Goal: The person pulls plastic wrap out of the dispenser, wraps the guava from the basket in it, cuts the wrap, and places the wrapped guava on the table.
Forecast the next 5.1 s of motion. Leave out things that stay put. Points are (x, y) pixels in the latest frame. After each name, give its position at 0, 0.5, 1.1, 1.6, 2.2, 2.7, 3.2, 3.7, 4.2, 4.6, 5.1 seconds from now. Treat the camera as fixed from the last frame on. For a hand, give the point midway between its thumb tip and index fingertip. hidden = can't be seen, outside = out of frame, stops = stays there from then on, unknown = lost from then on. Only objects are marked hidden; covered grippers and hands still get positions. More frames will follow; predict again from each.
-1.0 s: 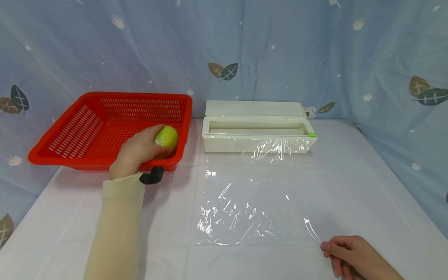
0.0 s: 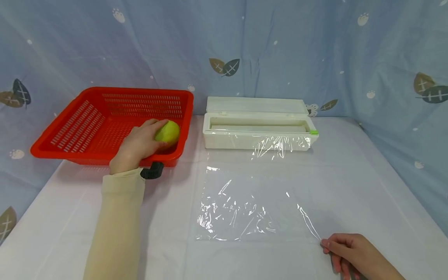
green guava: (167, 135) (165, 127) (168, 114) (167, 106) (196, 106) (240, 131) (265, 161) (263, 175) stops
left hand: (164, 132) (162, 125) (163, 113) (163, 104) (192, 106) (237, 133) (262, 163) (262, 175) (260, 175) unknown
right hand: (328, 254) (329, 253) (327, 252) (328, 252) (328, 253) (330, 254) (328, 253) (329, 254) (329, 252) (331, 252) (335, 238)

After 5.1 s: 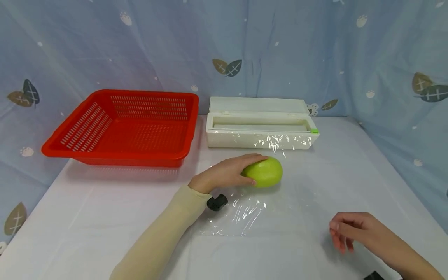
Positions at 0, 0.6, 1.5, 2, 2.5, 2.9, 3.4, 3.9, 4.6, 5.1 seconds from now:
clear plastic wrap sheet: (259, 194) (258, 194) (253, 190) (252, 189) (253, 188) (253, 188) (254, 186) (256, 183) stops
left hand: (261, 172) (259, 174) (260, 174) (260, 174) (260, 174) (258, 173) (257, 164) (255, 171) stops
right hand: (335, 233) (321, 202) (284, 161) (278, 157) (271, 159) (268, 158) (263, 156) (277, 150) (263, 159) (268, 169)

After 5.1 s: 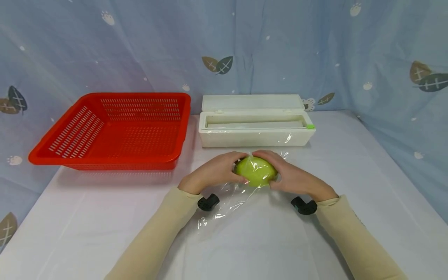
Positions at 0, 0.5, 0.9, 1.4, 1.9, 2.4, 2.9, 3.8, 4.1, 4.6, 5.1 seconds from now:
clear plastic wrap sheet: (250, 183) (249, 182) (247, 182) (247, 182) (246, 182) (246, 174) (246, 173) (242, 171) (242, 169) (248, 163) (254, 162)
left hand: (248, 171) (248, 172) (244, 168) (238, 178) (235, 196) (230, 180) (225, 183) (204, 177) (210, 164) (224, 145) (236, 142)
right hand: (262, 169) (256, 172) stops

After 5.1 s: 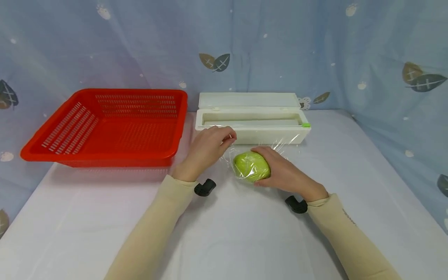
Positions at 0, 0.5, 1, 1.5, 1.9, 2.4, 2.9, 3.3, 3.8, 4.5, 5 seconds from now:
left hand: (233, 140) (238, 135) (246, 152) (250, 129) (252, 135) (255, 146) (248, 141) (249, 155) (251, 165) stops

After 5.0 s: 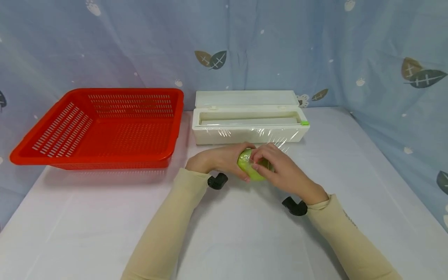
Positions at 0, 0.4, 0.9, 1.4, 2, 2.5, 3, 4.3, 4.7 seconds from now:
right hand: (253, 168) (255, 159) (258, 159) (262, 151) (265, 148) (270, 146) stops

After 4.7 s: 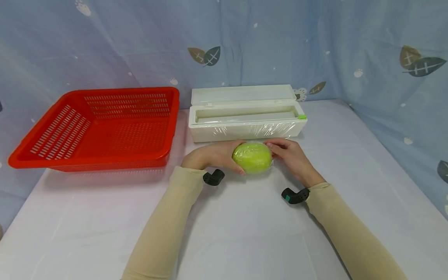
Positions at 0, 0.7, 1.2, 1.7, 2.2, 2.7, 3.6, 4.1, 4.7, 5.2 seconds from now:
left hand: (246, 160) (249, 157) (249, 158) (249, 160) (247, 157) (252, 151) (253, 157) stops
right hand: (266, 144) (261, 141) (247, 154) (244, 159) (246, 160) (252, 150) (259, 143) (280, 129) (309, 108) (303, 115)

